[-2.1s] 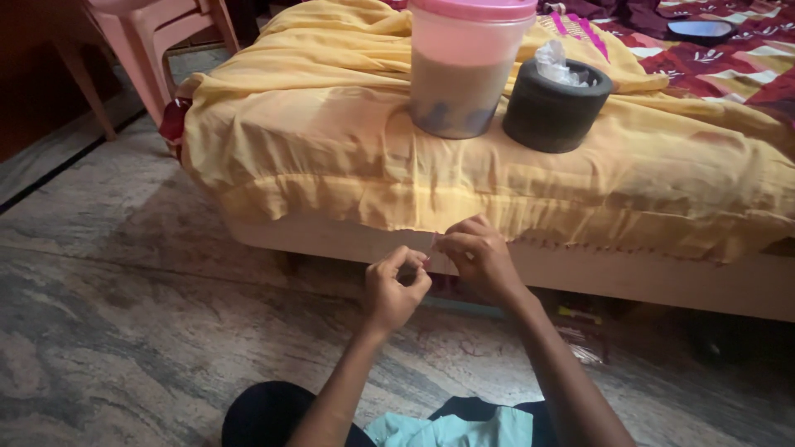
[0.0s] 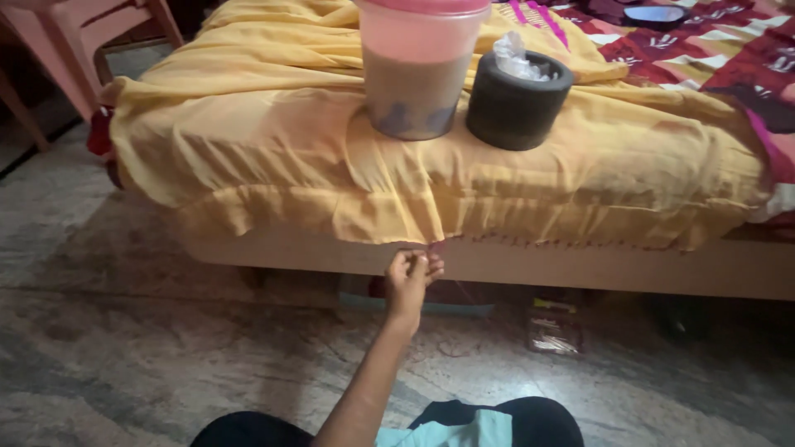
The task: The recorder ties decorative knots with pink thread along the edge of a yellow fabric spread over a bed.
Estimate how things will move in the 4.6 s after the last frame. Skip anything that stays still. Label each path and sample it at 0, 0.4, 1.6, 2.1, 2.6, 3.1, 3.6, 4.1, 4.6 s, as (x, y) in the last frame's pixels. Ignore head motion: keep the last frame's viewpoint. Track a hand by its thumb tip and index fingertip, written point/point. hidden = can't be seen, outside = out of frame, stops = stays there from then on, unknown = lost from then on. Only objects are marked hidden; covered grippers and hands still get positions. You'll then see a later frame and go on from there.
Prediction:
pink thread: (440, 258) (399, 254) (404, 264) (407, 253) (419, 251) (421, 242) (414, 261) stops
left hand: (422, 256)/(424, 256) (392, 258)/(393, 259) (397, 267)/(398, 272) (400, 238)/(404, 246) (414, 254)/(415, 249) (413, 243)/(418, 244) (394, 271)/(395, 267) (394, 274)/(386, 271) (405, 267)/(402, 268)

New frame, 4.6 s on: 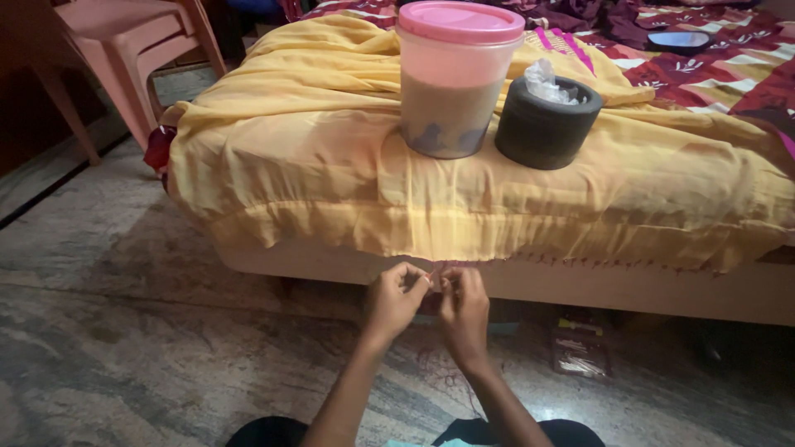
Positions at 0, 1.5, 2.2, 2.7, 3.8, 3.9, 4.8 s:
left hand: (427, 276)/(423, 277) (437, 272)/(437, 266) (427, 265)/(427, 264) (411, 283)/(410, 284) (425, 281)/(425, 279) (423, 279)/(422, 278) (434, 263)/(436, 262)

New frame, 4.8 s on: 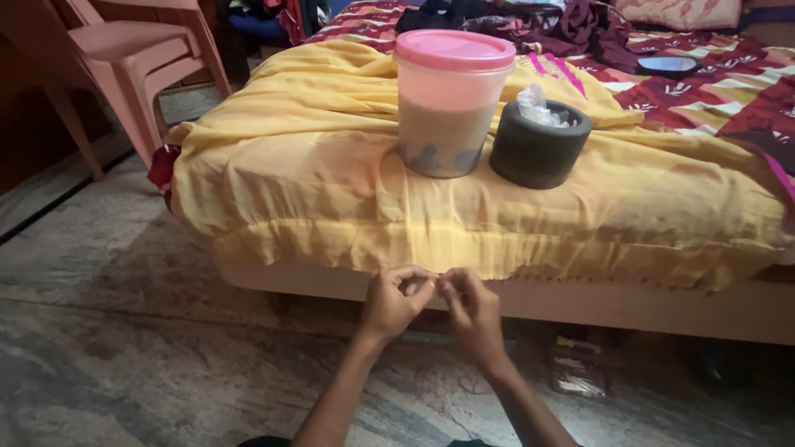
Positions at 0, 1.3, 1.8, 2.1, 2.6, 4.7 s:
pink thread: (439, 276) (435, 276) (432, 278) (433, 283) (415, 294) (423, 293)
left hand: (430, 279)/(432, 278) (427, 277)/(426, 276) (426, 277)/(425, 278) (413, 288)/(412, 281) (402, 297)/(399, 301) (419, 303)/(422, 302)
right hand: (444, 282)/(446, 283) (440, 284)/(442, 270) (439, 285)/(436, 281) (438, 293)/(435, 290) (439, 295)/(432, 296) unknown

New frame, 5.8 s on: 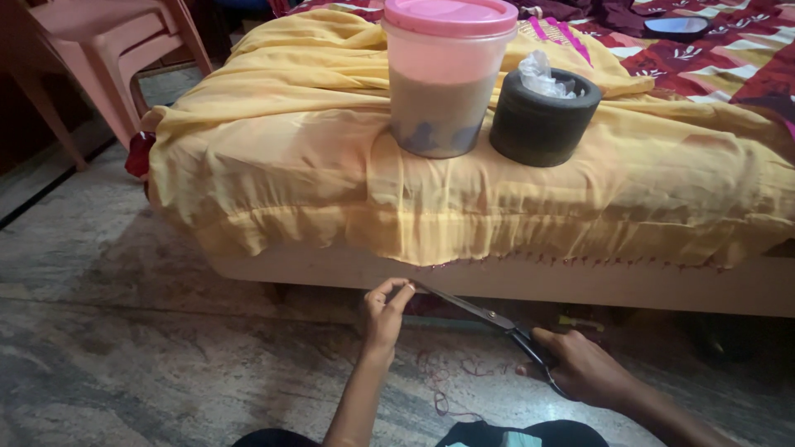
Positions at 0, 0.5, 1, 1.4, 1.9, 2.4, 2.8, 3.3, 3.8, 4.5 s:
pink thread: (416, 278) (416, 387) (395, 426) (391, 419) (435, 401) (432, 407) (438, 401) (443, 412) (437, 361) (424, 381)
left hand: (411, 286)/(413, 288) (384, 321)/(388, 322) (365, 377)/(363, 375) (358, 414)/(356, 413) (307, 374)/(304, 373) (297, 366)/(293, 366) (314, 382)/(310, 382) (322, 378)/(319, 376) (416, 366)/(417, 360) (408, 378)/(411, 370)

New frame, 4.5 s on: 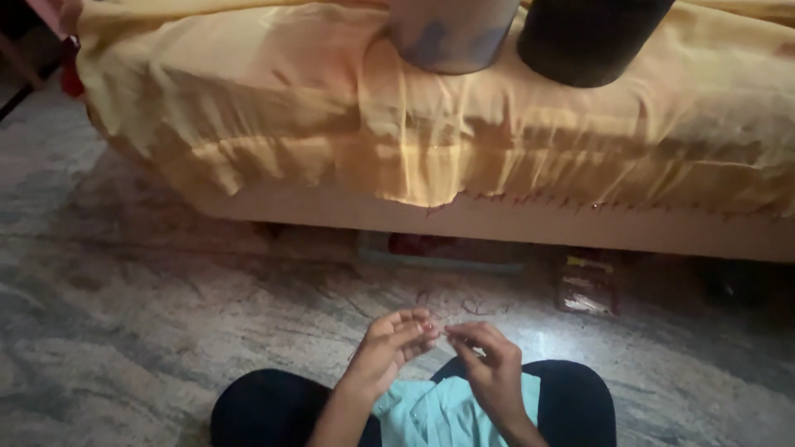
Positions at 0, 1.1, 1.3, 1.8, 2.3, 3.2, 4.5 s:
pink thread: (440, 330) (441, 333) (441, 332) (444, 326) (431, 262) (421, 219) (418, 209)
yellow fabric: (429, 112) (429, 112) (429, 112) (429, 112) (429, 112) (433, 96) (437, 94)
left hand: (422, 326)/(425, 318) (424, 317)/(428, 310) (427, 319)/(430, 309) (440, 326)/(434, 299) (410, 259)/(413, 251) (408, 212)/(409, 213) (411, 210)/(412, 212)
right hand: (449, 344)/(445, 335) (450, 343)/(447, 339) (451, 341)/(448, 336) (452, 329)/(444, 314) (475, 250)/(467, 247) (423, 226)/(422, 227) (430, 216)/(437, 200)

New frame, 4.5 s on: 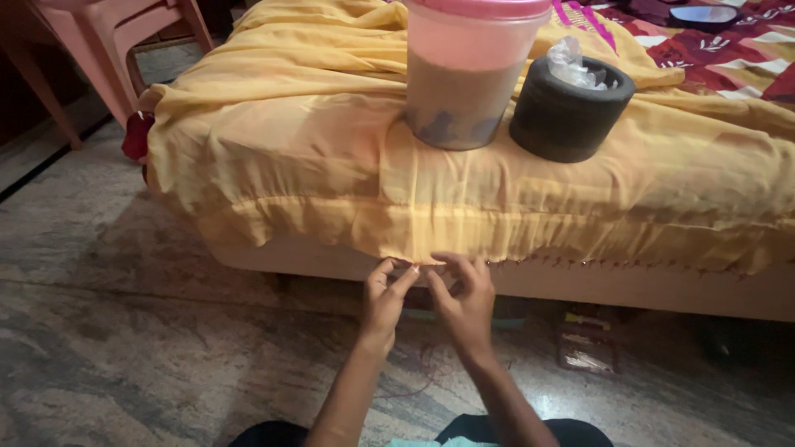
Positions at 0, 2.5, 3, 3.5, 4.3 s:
pink thread: (422, 267) (469, 317) (432, 291) (412, 295) (415, 294)
left hand: (416, 268)/(416, 269) (414, 276)/(417, 276) (409, 289)/(413, 286) (402, 330)/(397, 328) (401, 334)/(398, 333)

